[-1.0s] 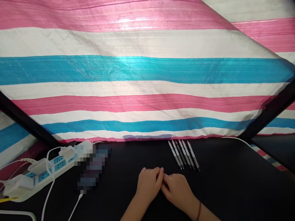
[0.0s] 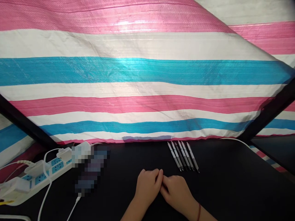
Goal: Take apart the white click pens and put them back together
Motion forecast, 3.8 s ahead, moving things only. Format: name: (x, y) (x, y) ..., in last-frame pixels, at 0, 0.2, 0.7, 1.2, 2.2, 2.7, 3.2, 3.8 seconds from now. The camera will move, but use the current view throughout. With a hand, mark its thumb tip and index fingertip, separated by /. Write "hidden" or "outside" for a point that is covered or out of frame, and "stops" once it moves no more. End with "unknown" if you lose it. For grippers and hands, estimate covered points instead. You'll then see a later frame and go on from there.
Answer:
white click pen: (193, 157) (193, 157) (193, 157) (193, 157) (193, 157) (193, 156) (172, 164) (164, 183)
white click pen: (188, 156) (188, 156) (188, 156) (188, 156) (188, 156) (187, 155) (169, 163) (161, 184)
white click pen: (184, 156) (184, 156) (184, 156) (184, 156) (184, 156) (184, 153) (166, 165) (158, 194)
white click pen: (181, 155) (181, 155) (181, 155) (181, 155) (181, 155) (180, 154) (164, 166) (154, 192)
white click pen: (177, 156) (177, 156) (177, 156) (177, 156) (177, 156) (175, 156) (161, 165) (148, 191)
white click pen: (174, 157) (174, 157) (174, 157) (174, 157) (174, 157) (171, 156) (158, 167) (143, 192)
left hand: (161, 170)/(160, 183) (161, 170)/(159, 183) (161, 170)/(160, 182) (161, 170)/(160, 182) (162, 171)/(160, 182) (164, 174)/(160, 183) (159, 168)/(159, 159) (157, 175)/(159, 163)
right hand: (162, 182)/(161, 186) (162, 182)/(161, 186) (162, 182)/(161, 186) (161, 181)/(161, 186) (170, 170)/(170, 175) (176, 161)/(181, 151) (164, 173)/(163, 164) (164, 176)/(161, 174)

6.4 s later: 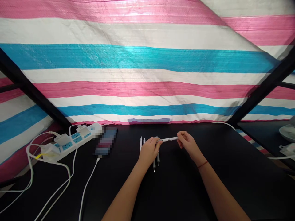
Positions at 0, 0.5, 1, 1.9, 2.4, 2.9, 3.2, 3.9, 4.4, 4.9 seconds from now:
white click pen: (167, 140) (167, 138) (168, 138) (169, 135) (173, 133) (173, 130) (170, 132) (165, 134) stops
left hand: (161, 141)/(161, 141) (159, 140)/(161, 139) (159, 140)/(161, 140) (157, 139)/(159, 138) (150, 135)/(151, 130) (150, 134)/(151, 132) (152, 135)/(153, 133) (154, 136)/(156, 134) stops
right hand: (178, 133)/(179, 138) (178, 134)/(181, 140) (179, 133)/(181, 140) (181, 133)/(181, 134) (183, 132)/(183, 131) (187, 130)/(186, 130) (185, 130)/(184, 130) (180, 132)/(179, 133) (180, 132)/(179, 137) (182, 132)/(178, 131)

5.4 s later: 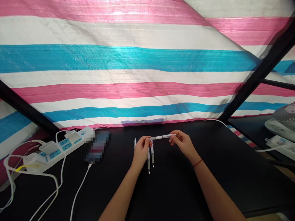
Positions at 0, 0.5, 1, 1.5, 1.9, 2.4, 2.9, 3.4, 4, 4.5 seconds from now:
white click pen: (158, 138) (169, 142) (168, 149) (168, 149) (168, 149) (168, 148) (168, 149) (168, 148) (168, 149) (155, 138)
left hand: (150, 138)/(151, 138) (168, 151)/(170, 148) (170, 153)/(172, 152) (169, 153)/(171, 152) (169, 153)/(171, 153) (169, 153)/(171, 152) (169, 154)/(171, 153) (170, 154)/(171, 153) (169, 154)/(171, 154) (160, 144)/(160, 143)
right hand: (172, 135)/(171, 135) (174, 133)/(175, 129) (168, 140)/(169, 134) (169, 139)/(170, 133) (168, 139)/(169, 134) (168, 139)/(169, 133) (168, 139)/(169, 134) (169, 139)/(169, 134) (168, 139)/(169, 134) (161, 148)/(160, 147)

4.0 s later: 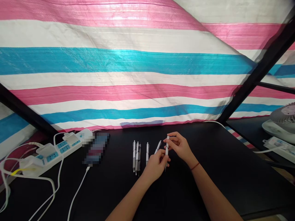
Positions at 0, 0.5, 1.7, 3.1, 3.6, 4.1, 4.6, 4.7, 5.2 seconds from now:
white click pen: (167, 151) (154, 140) (167, 135) stops
white click pen: (157, 149) hidden (157, 149) (160, 144) (161, 144) (161, 144) stops
left hand: (169, 156)/(170, 155) (159, 146)/(159, 145) (156, 152)/(158, 149) (156, 146)/(158, 147) (157, 147)/(159, 148) (158, 148)/(158, 149) (156, 147)/(156, 148) (156, 147)/(156, 148) (153, 144)/(155, 142)
right hand: (167, 140)/(168, 136) (160, 150)/(159, 149) (168, 140)/(168, 140) (170, 135)/(174, 143) (171, 135)/(174, 143) (172, 136)/(171, 139) (171, 136)/(172, 145) (171, 137)/(171, 144) (172, 133)/(172, 142)

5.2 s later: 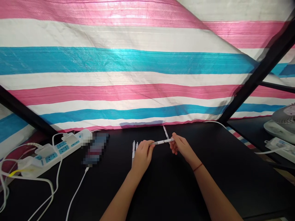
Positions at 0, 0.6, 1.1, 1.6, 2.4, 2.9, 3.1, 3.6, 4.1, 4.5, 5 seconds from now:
white click pen: (160, 142) (158, 142) (158, 142) (159, 143) (157, 142) (148, 141) (148, 141) (151, 141) (159, 146) (160, 145) (159, 141)
left hand: (153, 145)/(155, 143) (151, 144)/(152, 148) (153, 147)/(155, 143) (155, 147)/(156, 145) (153, 145)/(153, 140) (141, 137)/(142, 135) (139, 137)/(140, 136) (146, 140)/(144, 132) (155, 147)/(156, 152) (157, 148)/(157, 148) (152, 144)/(155, 144)
right hand: (172, 134)/(171, 143) (171, 137)/(171, 142) (170, 136)/(169, 143) (169, 137)/(171, 147) (169, 137)/(170, 143) (160, 146)/(160, 152) (160, 146)/(158, 148) (162, 143)/(164, 152) (169, 139)/(169, 143) (168, 138)/(169, 142) (171, 136)/(169, 135)

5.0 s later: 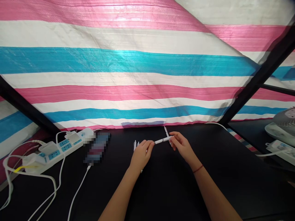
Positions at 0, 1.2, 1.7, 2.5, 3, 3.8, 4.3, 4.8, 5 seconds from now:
white click pen: (160, 141) (161, 141) (160, 141) (160, 141) (162, 139) (172, 130) (167, 133) (160, 139) (160, 139)
left hand: (153, 144)/(156, 144) (151, 143)/(154, 143) (150, 142)/(152, 147) (151, 141)/(153, 146) (149, 140)/(149, 149) (143, 137)/(143, 136) (144, 138)/(145, 136) (150, 140)/(151, 140) (150, 140)/(151, 140)
right hand: (172, 137)/(170, 136) (173, 136)/(175, 143) (173, 137)/(172, 138) (173, 136)/(173, 138) (176, 135)/(175, 135) (182, 131)/(181, 133) (180, 133)/(179, 132) (176, 135)/(174, 135) (176, 134)/(175, 139)

